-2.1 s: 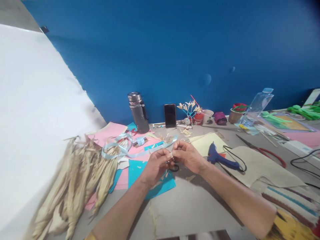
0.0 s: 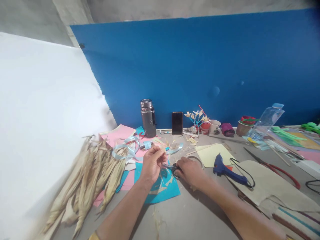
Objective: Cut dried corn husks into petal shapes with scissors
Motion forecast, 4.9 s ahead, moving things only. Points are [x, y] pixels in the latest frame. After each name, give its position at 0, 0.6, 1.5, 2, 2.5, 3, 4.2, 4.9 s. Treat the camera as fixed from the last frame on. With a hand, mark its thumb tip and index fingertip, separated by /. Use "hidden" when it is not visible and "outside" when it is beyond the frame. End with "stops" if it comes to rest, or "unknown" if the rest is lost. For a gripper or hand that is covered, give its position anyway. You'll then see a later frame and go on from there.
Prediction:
small corn husk petal: [164, 151] [160, 150] [162, 149] [164, 148] [170, 152] [168, 157] [178, 163] [180, 157]
black-handled scissors: [173, 168] [175, 156] [173, 165] [176, 164] [175, 174] [172, 177] [173, 180] [173, 180]
left hand: [165, 149]/[161, 153] [161, 149]/[157, 151] [165, 150]/[162, 155] [164, 150]/[163, 149] [173, 154]/[170, 154] [167, 157]/[171, 158] [178, 163]/[177, 167] [180, 161]/[176, 165]
right hand: [178, 169]/[179, 169] [174, 162]/[175, 166] [168, 172]/[177, 178] [172, 171]/[181, 171] [178, 177]/[177, 172] [178, 181]/[177, 177] [180, 163]/[183, 168] [178, 161]/[180, 158]

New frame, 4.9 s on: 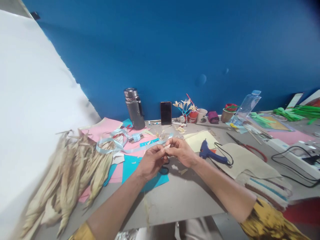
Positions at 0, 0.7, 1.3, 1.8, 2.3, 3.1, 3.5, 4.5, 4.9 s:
small corn husk petal: [167, 147] [165, 147] [181, 127] hidden hidden hidden hidden hidden hidden
black-handled scissors: [163, 171] [163, 171] [163, 171] [163, 171] [163, 171] [174, 162] [182, 129] [184, 134] [182, 134]
left hand: [167, 150]/[163, 154] [165, 148]/[165, 152] [166, 149]/[164, 152] [156, 147]/[156, 146] [129, 169]/[135, 173] [145, 177]/[145, 179] [159, 151]/[160, 156] [171, 140]/[172, 140] [168, 163]/[170, 162]
right hand: [165, 150]/[167, 147] [167, 146]/[169, 144] [178, 121]/[179, 122] [186, 148]/[183, 150] [194, 210]/[192, 214] [178, 167]/[176, 166] [181, 133]/[178, 137] [180, 136]/[179, 140] [179, 137]/[178, 141]

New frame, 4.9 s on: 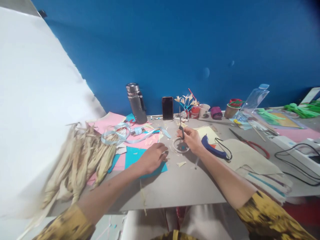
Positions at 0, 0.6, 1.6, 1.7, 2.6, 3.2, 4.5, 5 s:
black-handled scissors: [181, 128] [179, 130] [174, 136] [177, 133] [179, 128] [175, 139] [195, 120] [185, 126]
thin tape roll: [181, 145] [181, 145] [181, 145] [181, 145] [181, 145] [181, 145] [187, 129] hidden
corn husk scraps: [154, 163] [154, 163] [154, 163] [157, 164] [184, 173] [175, 188] [175, 188] [181, 190]
left hand: [166, 155]/[169, 155] [157, 162]/[157, 159] unknown
right hand: [178, 131]/[178, 135] [176, 134]/[177, 138] [172, 140]/[174, 142] [175, 137]/[176, 139] [178, 134]/[180, 138] [179, 145]/[179, 143] [189, 125]/[190, 123] [182, 132]/[186, 131]

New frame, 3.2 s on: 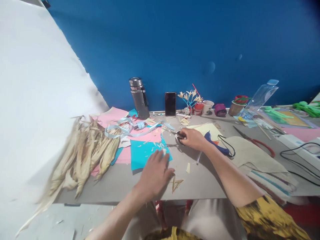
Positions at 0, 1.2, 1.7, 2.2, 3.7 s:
black-handled scissors: [177, 134] [198, 116] [187, 121] [178, 133] [174, 140]
thin tape roll: [180, 139] [190, 124] hidden hidden hidden
corn husk scraps: [177, 183] [177, 183] [182, 184] [189, 185] hidden
left hand: [171, 168]/[168, 156] [184, 143]/[184, 143] unknown
right hand: [181, 140]/[181, 138] [192, 120]/[192, 118] [184, 127]/[188, 126] [181, 138]/[180, 136] [178, 144]/[177, 142]

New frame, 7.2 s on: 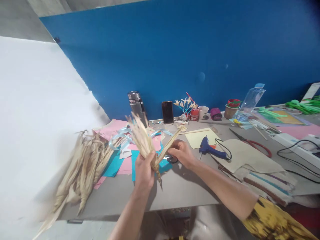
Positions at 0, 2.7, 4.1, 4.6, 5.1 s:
dried corn husk bundle: [145, 145] [78, 155] [70, 159] stops
single wide corn husk leaf: [169, 145] [201, 185] [167, 153] [164, 154] [165, 156]
left hand: [155, 150]/[152, 150] [79, 159]/[78, 156] [164, 138]/[164, 146] [158, 137]/[162, 147] [159, 136]/[163, 146]
right hand: [169, 151]/[170, 153] [189, 158]/[187, 169] [166, 138]/[168, 145] [167, 137]/[169, 147] [165, 141]/[169, 150]

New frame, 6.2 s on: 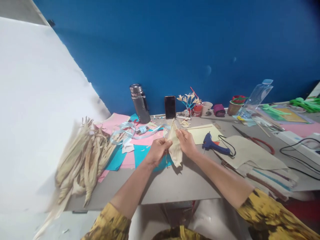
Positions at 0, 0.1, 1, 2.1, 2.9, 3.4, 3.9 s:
single wide corn husk leaf: [175, 145] [174, 145] [163, 159] [165, 164] [164, 163] [163, 166] [168, 169]
right hand: [176, 129]/[181, 139] [176, 129]/[180, 139] [161, 160]/[159, 158] [165, 145]/[172, 154] [164, 146]/[169, 155] [163, 147]/[169, 156] [164, 146]/[169, 152]

